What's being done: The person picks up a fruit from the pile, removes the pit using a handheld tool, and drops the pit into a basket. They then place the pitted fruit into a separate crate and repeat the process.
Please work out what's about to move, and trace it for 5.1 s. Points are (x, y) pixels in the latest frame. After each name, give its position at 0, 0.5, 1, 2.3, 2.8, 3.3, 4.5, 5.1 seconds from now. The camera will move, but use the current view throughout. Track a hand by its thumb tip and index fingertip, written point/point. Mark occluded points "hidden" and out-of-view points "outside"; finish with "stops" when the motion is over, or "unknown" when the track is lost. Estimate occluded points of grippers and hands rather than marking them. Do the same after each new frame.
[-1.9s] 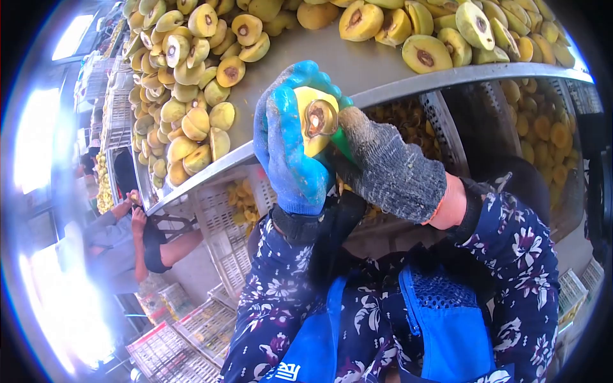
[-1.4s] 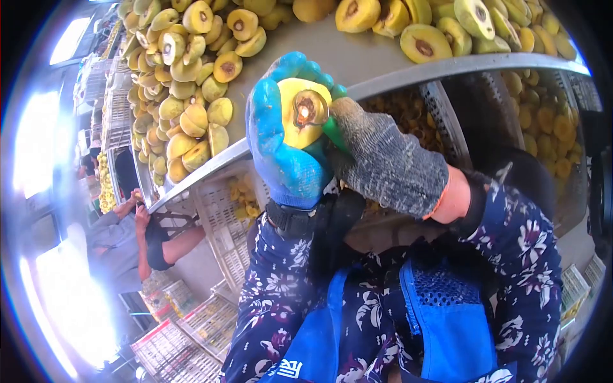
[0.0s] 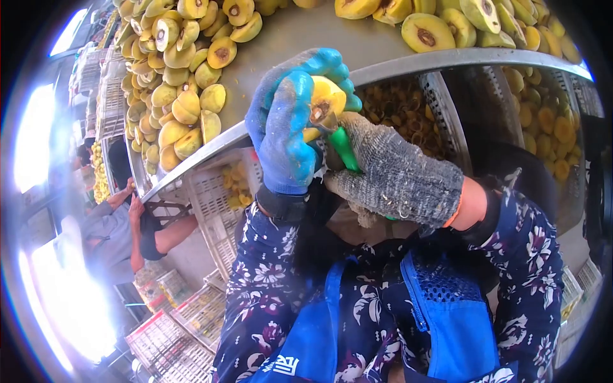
green-handled pitting tool: (341, 146) (358, 163) (362, 158) (389, 163) (387, 135) (368, 122) (329, 132) (328, 114)
yellow peach half: (323, 103) (348, 120) (325, 100) hidden hidden hidden hidden hidden
pale yellow peach half: (427, 34) (427, 34) (427, 34) hidden (232, 50) (339, 114) (295, 112) (271, 96)
peach pit with yellow flesh: hidden hidden (335, 141) (368, 165) (364, 126) hidden hidden hidden
left hand: (294, 81)/(319, 60) (352, 95)/(370, 93) (282, 62)/(336, 55) (419, 44)/(432, 25) (218, 47)/(250, 23) (345, 113)/(339, 57) (265, 87)/(292, 65) (221, 80)/(250, 44)
right hand: (323, 183)/(319, 136) (346, 200)/(341, 163) (359, 182)/(346, 147) (403, 167)/(396, 155) (396, 149)/(391, 125) (391, 135)/(373, 109) (324, 150)/(321, 118) (297, 140)/(308, 118)

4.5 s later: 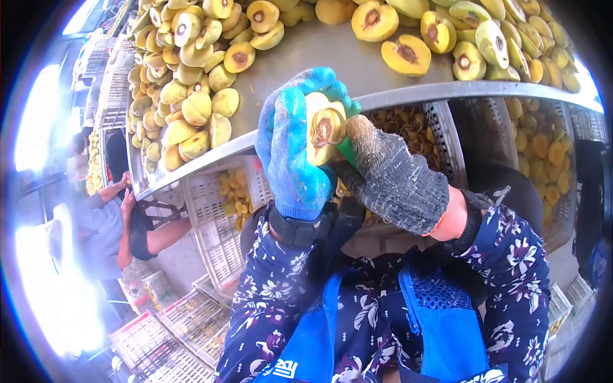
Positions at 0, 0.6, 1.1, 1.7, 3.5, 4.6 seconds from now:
green-handled pitting tool: (346, 149) (354, 134) (376, 114) (361, 131) (352, 151) (352, 156)
pale yellow peach half: (324, 128) (299, 111) (325, 93) (330, 108) (336, 127) (337, 133)
left hand: (299, 100)/(323, 82) (255, 86)/(284, 55) (298, 100)/(294, 64) (298, 77)/(321, 57) (287, 103)/(317, 72) (289, 113)/(312, 76)
right hand: (339, 166)/(340, 136) (325, 156)/(331, 135) (353, 137)/(371, 91) (347, 150)/(355, 120) (339, 175)/(339, 131) (334, 173)/(339, 125)

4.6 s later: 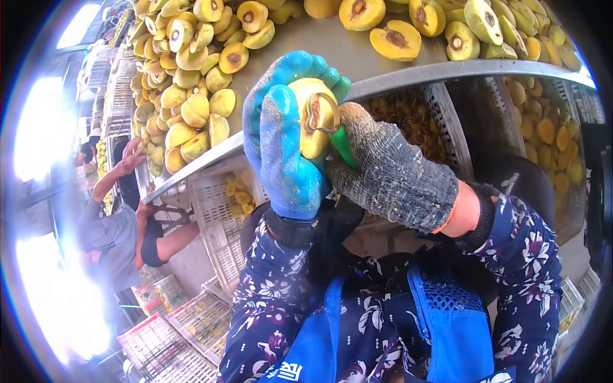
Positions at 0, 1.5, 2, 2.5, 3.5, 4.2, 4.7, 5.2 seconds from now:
green-handled pitting tool: (341, 144) (369, 177) (378, 203) (360, 173) (391, 184) (362, 123) (337, 125) (338, 145)
pale yellow peach half: (313, 116) (342, 118) (360, 143) (329, 132) hidden hidden hidden hidden
notched yellow peach half: (396, 40) (396, 40) (396, 40) (396, 40) (399, 57) (291, 89) (297, 102) (309, 116)
left hand: (266, 101)/(291, 64) (348, 99)/(371, 86) (375, 130)/(395, 111) (298, 95)/(336, 94) (386, 67)/(395, 45) (247, 65)/(301, 46) (281, 73)/(303, 63) (280, 88)/(304, 71)
right hand: (323, 163)/(325, 113) (350, 221)/(337, 181) (359, 258)/(351, 240) (360, 179)/(343, 151) (404, 185)/(401, 175) (338, 157)/(343, 106) (327, 144)/(329, 111) (325, 162)/(322, 126)

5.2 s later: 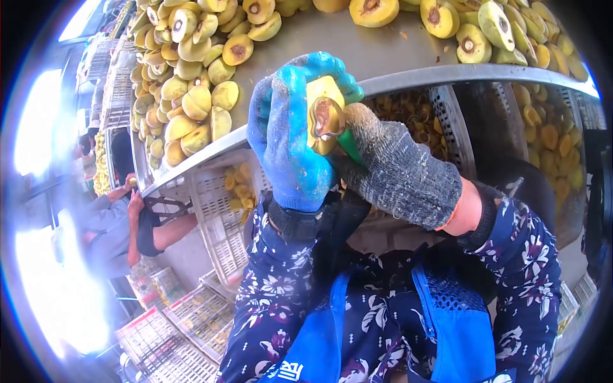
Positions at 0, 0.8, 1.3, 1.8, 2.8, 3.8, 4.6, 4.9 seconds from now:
green-handled pitting tool: (348, 144) (361, 165) (374, 185) (375, 181) (390, 190) (396, 112) (353, 130) (349, 143)
notched yellow peach half: (324, 114) (348, 126) (348, 130) (356, 123) hidden hidden hidden hidden
large yellow peach half: (374, 10) (374, 10) (374, 10) (374, 10) (374, 10) (344, 83) (324, 115) (325, 124)
left hand: (291, 82)/(317, 65) (333, 85)/(354, 84) (385, 125)/(390, 117) (324, 67)/(378, 84) (318, 26)/outside (307, 26)/(340, 26) (340, 92)/(318, 66) (308, 86)/(316, 72)
right hand: (333, 161)/(331, 123) (343, 194)/(339, 149) (361, 223)/(352, 186) (361, 214)/(350, 179) (403, 186)/(399, 181) (361, 146)/(383, 88) (346, 153)/(342, 110) (339, 163)/(341, 123)

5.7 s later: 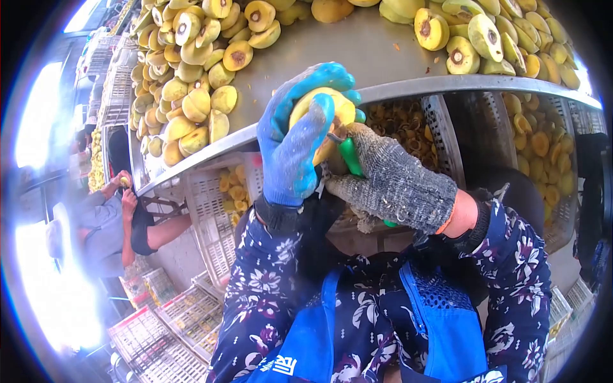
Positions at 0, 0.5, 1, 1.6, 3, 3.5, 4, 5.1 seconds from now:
green-handled pitting tool: (350, 155) (355, 179) (364, 202) (385, 179) (358, 173) (378, 135) (353, 122) (334, 131)
large yellow peach half: (322, 117) (332, 128) (337, 150) (213, 168) hidden hidden hidden hidden
yellow-green peach half: (223, 99) (223, 99) (223, 99) (223, 99) (232, 95) (226, 68) (305, 95) (297, 106)
left hand: (324, 101)/(330, 70) (357, 128)/(369, 105) (350, 150)/(386, 127) (197, 146)/(203, 123) (235, 104)/(229, 85) (222, 70)/(226, 52) (265, 103)/(309, 55) (256, 84)/(299, 54)
right hand: (332, 185)/(333, 140) (337, 211)/(332, 169) (359, 250)/(350, 233) (398, 181)/(390, 175) (366, 190)/(365, 171) (354, 164)/(353, 122) (334, 141)/(348, 109) (314, 141)/(320, 113)

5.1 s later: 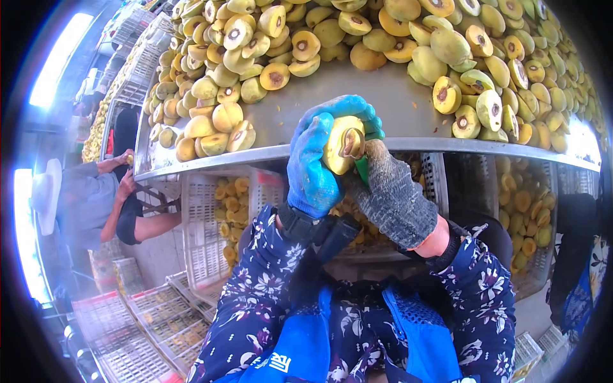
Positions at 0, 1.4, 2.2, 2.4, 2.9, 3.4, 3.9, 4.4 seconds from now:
green-handled pitting tool: (361, 169) (360, 204) (369, 225) (371, 223) (375, 192) (362, 195) (213, 170) (170, 166)
yellow-green peach half: (344, 144) (359, 174) (362, 187) (369, 188) (358, 160) hidden hidden hidden
left hand: (317, 116)/(351, 102) (369, 157)/(374, 158) (377, 179)/(391, 176) (377, 169)/(393, 170) (344, 132)/(372, 131) (196, 216)/(199, 207) (225, 202)/(220, 173) (188, 190)/(186, 172)
right hand: (344, 173)/(352, 151) (354, 223)/(347, 179) (360, 253)/(356, 248) (363, 256)/(360, 249) (381, 210)/(372, 180) (358, 207)/(359, 197) (193, 166)/(196, 162) (158, 170)/(163, 166)

